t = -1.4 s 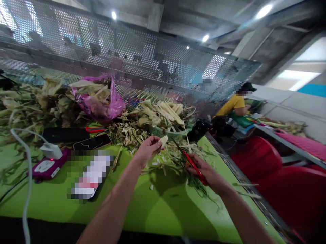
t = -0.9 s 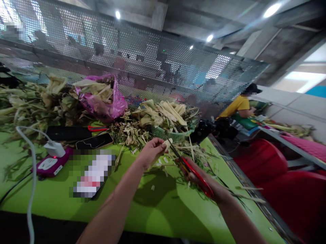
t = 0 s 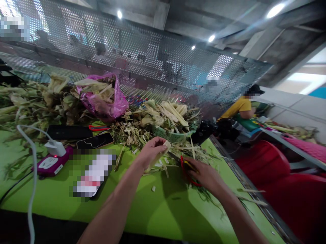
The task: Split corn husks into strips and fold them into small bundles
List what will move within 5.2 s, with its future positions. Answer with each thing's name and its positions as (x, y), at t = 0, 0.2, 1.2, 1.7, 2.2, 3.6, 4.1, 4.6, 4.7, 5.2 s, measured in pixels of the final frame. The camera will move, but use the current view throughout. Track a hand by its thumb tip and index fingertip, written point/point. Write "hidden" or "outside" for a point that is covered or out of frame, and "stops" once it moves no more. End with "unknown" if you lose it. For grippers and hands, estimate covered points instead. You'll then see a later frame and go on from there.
red and yellow handled scissors: (186, 169) (184, 159) stops
pale corn husk bundle: (166, 145) (169, 145) (164, 136) (171, 134) (167, 134) (167, 137) (172, 137) (169, 137) (169, 137) (174, 138)
left hand: (169, 147)/(168, 145) (172, 147)/(168, 142) (171, 146)/(167, 149) (173, 150)/(168, 153) (171, 151)/(168, 153) (172, 150)/(168, 153) (173, 153)/(170, 154) (169, 151)/(168, 155) (170, 151)/(169, 154) (173, 154)/(173, 156)
right hand: (190, 168)/(184, 157) (183, 153)/(179, 149) (170, 154)/(167, 152) (171, 153)/(173, 153) (171, 152)/(174, 149) (172, 154)/(170, 154) (174, 153)/(174, 153) (173, 154)/(171, 153) (173, 153)/(172, 152) (176, 152)/(175, 153)

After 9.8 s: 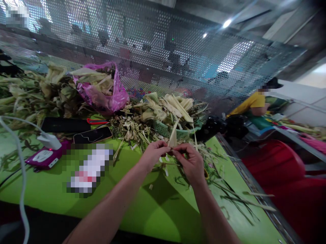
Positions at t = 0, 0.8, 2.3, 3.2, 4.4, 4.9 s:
red and yellow handled scissors: (187, 169) (187, 169) (187, 169) (187, 169) (196, 168) (192, 169)
pale corn husk bundle: (173, 139) (172, 141) (175, 145) (172, 143) (165, 137) (163, 144)
left hand: (172, 149)/(170, 150) (173, 148)/(171, 149) (173, 150)/(176, 151) (171, 143)/(169, 145) (164, 139)/(162, 141) (171, 143)/(168, 146)
right hand: (174, 150)/(175, 150) (174, 150)/(175, 150) (175, 150)/(176, 144) (184, 146)/(181, 145) (191, 172)/(185, 155) (184, 171)/(177, 155)

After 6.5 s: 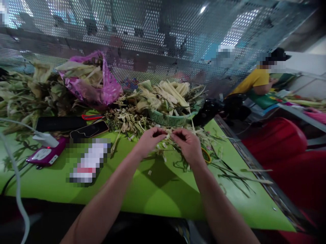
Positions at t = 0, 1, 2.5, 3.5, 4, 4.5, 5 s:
pale corn husk bundle: (168, 135) (171, 132) (181, 137) (179, 140) (173, 136) (175, 139) (173, 135)
left hand: (167, 135)/(167, 134) (170, 134)/(164, 131) (174, 136)/(174, 135) (180, 145)/(174, 140) (179, 143)/(169, 135) (179, 144)/(176, 137) (173, 137)/(170, 135)
right hand: (172, 134)/(172, 135) (186, 135)/(184, 136) (195, 132)/(192, 130) (184, 131)/(184, 128) (181, 134)/(180, 132) (178, 136)/(177, 136) (175, 138)/(176, 139)

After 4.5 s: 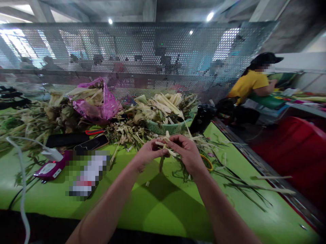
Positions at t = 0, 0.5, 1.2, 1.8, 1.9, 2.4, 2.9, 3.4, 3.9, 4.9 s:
left hand: (169, 150)/(168, 144) (164, 144)/(162, 143) (167, 152)/(164, 145) (167, 147)/(165, 145) (165, 145)/(162, 144) (169, 147)/(166, 146) (168, 148)/(164, 146) (166, 144)/(166, 146) (171, 152)/(168, 148) (166, 144)/(165, 146)
right hand: (168, 142)/(169, 142) (167, 144)/(168, 146) (168, 148)/(168, 149) (168, 147)/(171, 152) (167, 146)/(169, 147) (168, 144)/(169, 145) (167, 143)/(172, 140) (170, 141)/(171, 144) (170, 143)/(172, 145) (166, 145)/(167, 146)

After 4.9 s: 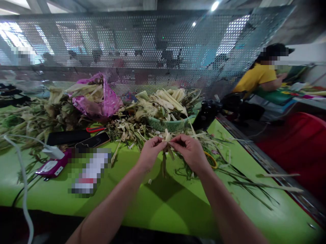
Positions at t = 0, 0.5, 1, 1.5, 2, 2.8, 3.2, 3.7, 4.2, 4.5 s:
pale corn husk bundle: (167, 142) (165, 142) (168, 146) (156, 139) (159, 139) (162, 141) (161, 140) (161, 140) (167, 150) (167, 142)
thin green tying strand: hidden hidden hidden (181, 170) (182, 141) (181, 139) (173, 139) (169, 144) (170, 147) (173, 142)
left hand: (169, 142)/(168, 143) (166, 144)/(165, 146) (171, 146)/(169, 146) (157, 138)/(155, 138) (159, 140)/(158, 140) (162, 140)/(161, 141) (161, 139)/(159, 140) (162, 140)/(161, 141) (172, 157)/(171, 158) (166, 145)/(167, 145)
right hand: (169, 142)/(170, 143) (169, 143)/(170, 138) (172, 139)/(174, 142) (179, 168)/(181, 168) (188, 147)/(192, 149) (192, 130)/(196, 132) (179, 136)/(177, 131) (172, 143)/(170, 145) (170, 146)/(172, 147) (173, 142)/(174, 143)

